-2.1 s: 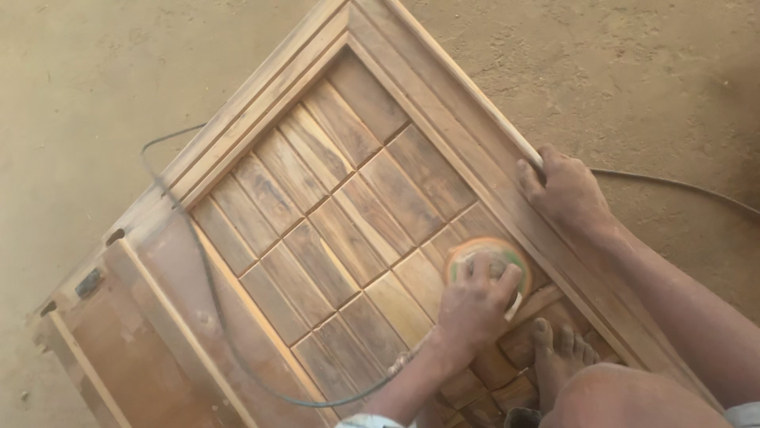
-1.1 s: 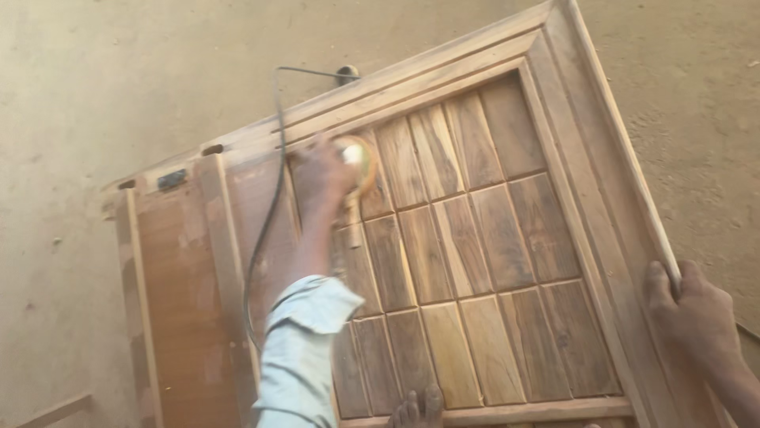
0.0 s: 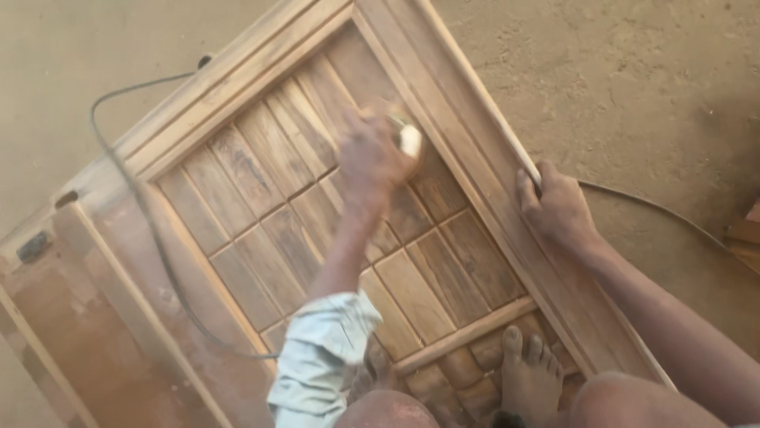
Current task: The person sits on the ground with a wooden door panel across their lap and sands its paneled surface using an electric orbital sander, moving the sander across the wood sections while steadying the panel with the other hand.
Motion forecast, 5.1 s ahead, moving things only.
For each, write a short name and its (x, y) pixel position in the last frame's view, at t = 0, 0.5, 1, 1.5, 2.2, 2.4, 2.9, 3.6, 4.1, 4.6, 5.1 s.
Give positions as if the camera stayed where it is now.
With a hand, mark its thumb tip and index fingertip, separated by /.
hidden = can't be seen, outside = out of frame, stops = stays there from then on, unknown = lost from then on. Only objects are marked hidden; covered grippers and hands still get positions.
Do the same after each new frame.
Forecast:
orbital sander with orange disc and hose: (388, 144) (329, 225) (272, 289) (325, 357) (467, 276) (474, 270) (261, 184) (296, 305) (204, 172) (277, 119) (349, 54)
left hand: (413, 139)/(387, 102) (352, 231)/(323, 208) (286, 295)/(256, 278) (347, 364)/(322, 348) (503, 295)/(497, 266) (538, 296)/(515, 254) (287, 177)/(250, 155) (316, 308)/(280, 292) (205, 166)/(161, 155) (286, 122)/(241, 91) (353, 39)/(329, 11)
right hand: (527, 175)/(534, 181) (532, 147)/(549, 156) unknown

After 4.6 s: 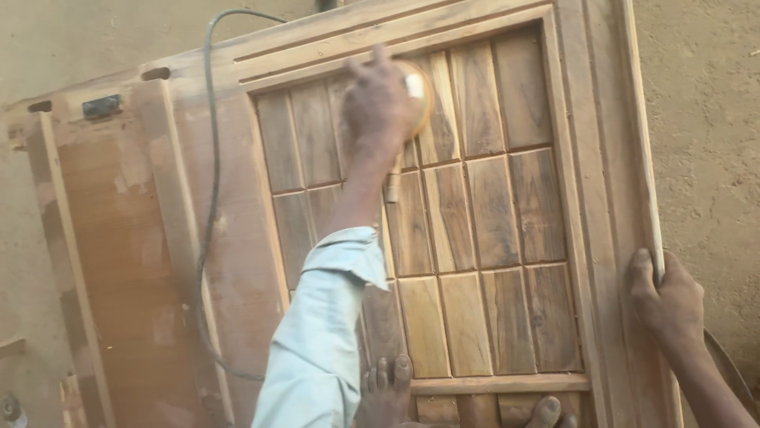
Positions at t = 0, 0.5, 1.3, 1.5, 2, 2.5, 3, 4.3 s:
orbital sander with orange disc and hose: (398, 99) (508, 68) (523, 287) (530, 324) (524, 283) (526, 308) (505, 106) (509, 76)
left hand: (407, 106)/(378, 55) (522, 55)/(514, 16) (540, 307)/(557, 287) (557, 358)/(567, 332) (538, 305)/(554, 278) (538, 334)/(562, 302) (535, 113)/(523, 72) (526, 63)/(531, 23)
right hand: (643, 255)/(643, 274) (644, 251)/(648, 258) (646, 247)/(633, 262) (649, 241)/(633, 257) (650, 242)/(638, 260) (648, 248)/(635, 273) (647, 252)/(633, 271) (657, 250)/(642, 270)

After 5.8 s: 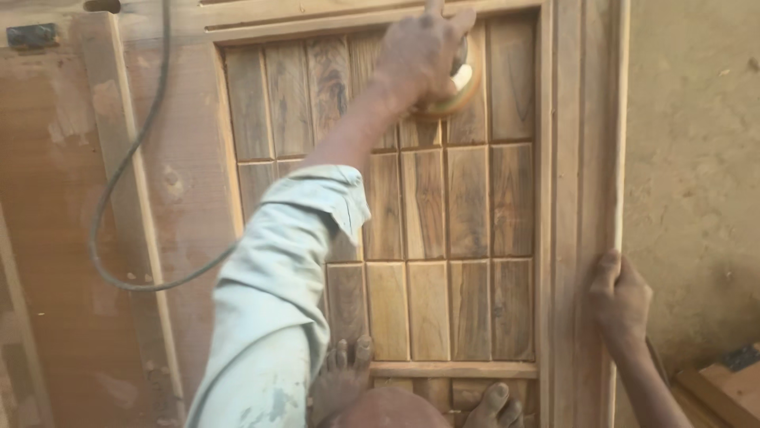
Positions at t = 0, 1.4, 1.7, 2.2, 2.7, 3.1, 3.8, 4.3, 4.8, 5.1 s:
orbital sander with orange disc and hose: (436, 74) (359, 85) (332, 182) (349, 313) (353, 318) (349, 301) (327, 256) (348, 266) (349, 260) (357, 268)
left hand: (452, 72)/(469, 26) (365, 89)/(364, 32) (351, 200)/(337, 160) (360, 335)/(367, 312) (370, 344)/(377, 313) (362, 316)/(382, 291) (347, 263)/(365, 248) (363, 275)/(378, 258) (361, 273)/(378, 252) (372, 290)/(378, 265)
right hand: (612, 252)/(602, 271) (601, 250)/(594, 268) (602, 253)/(594, 269) (580, 254)/(607, 246) (367, 284)/(365, 236) (434, 269)/(436, 230) (476, 274)/(492, 244) (482, 275)/(492, 245) (463, 288)/(472, 246) (423, 264)/(435, 212)

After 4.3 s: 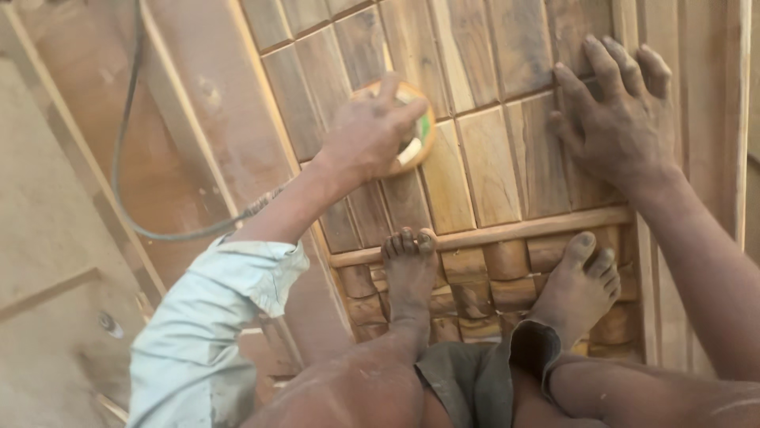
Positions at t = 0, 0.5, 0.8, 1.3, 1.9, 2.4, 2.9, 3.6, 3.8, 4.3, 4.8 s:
orbital sander with orange disc and hose: (392, 126) (393, 123) (403, 130) (388, 169) (347, 206) (369, 191) (395, 166) (490, 177) (532, 165) (566, 164) (531, 167)
left hand: (411, 135)/(423, 108) (409, 137)/(423, 106) (424, 152)/(424, 119) (412, 189)/(408, 161) (365, 213)/(365, 194) (383, 203)/(383, 183) (421, 184)/(422, 157) (534, 190)/(551, 171) (576, 181)/(591, 166) (612, 176)/(628, 162) (577, 171)/(590, 160)
right hand: (552, 115)/(561, 71) (529, 134)/(535, 80) (477, 113)/(482, 41) (435, 29)/outside (515, 246)/(483, 205) (499, 240)/(475, 185) (545, 191)/(521, 151) (625, 115)/(629, 63) (690, 61)/outside (727, 43)/(716, 58) (735, 30)/(724, 48)

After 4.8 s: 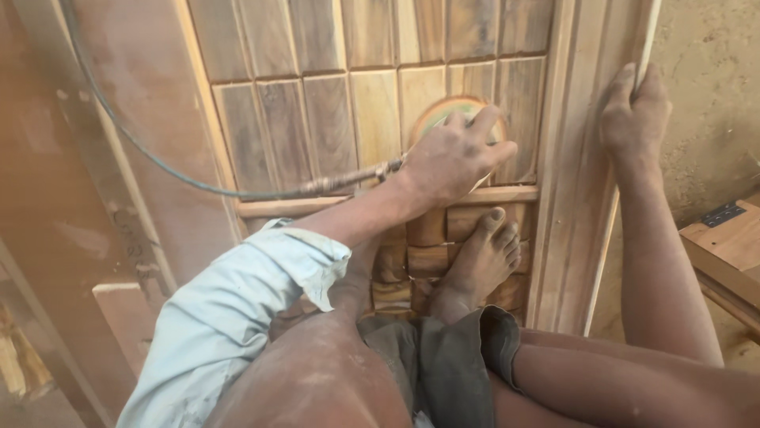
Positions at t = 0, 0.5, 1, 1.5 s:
orbital sander with orange disc and hose: (458, 141) (416, 149) (346, 153) (275, 164)
left hand: (496, 151)/(508, 142) (446, 159)/(462, 146) (373, 170)/(374, 153) (291, 189)/(286, 170)
right hand: (630, 54)/(619, 69) (630, 53)/(613, 72) (632, 46)/(620, 41) (623, 61)/(618, 39)

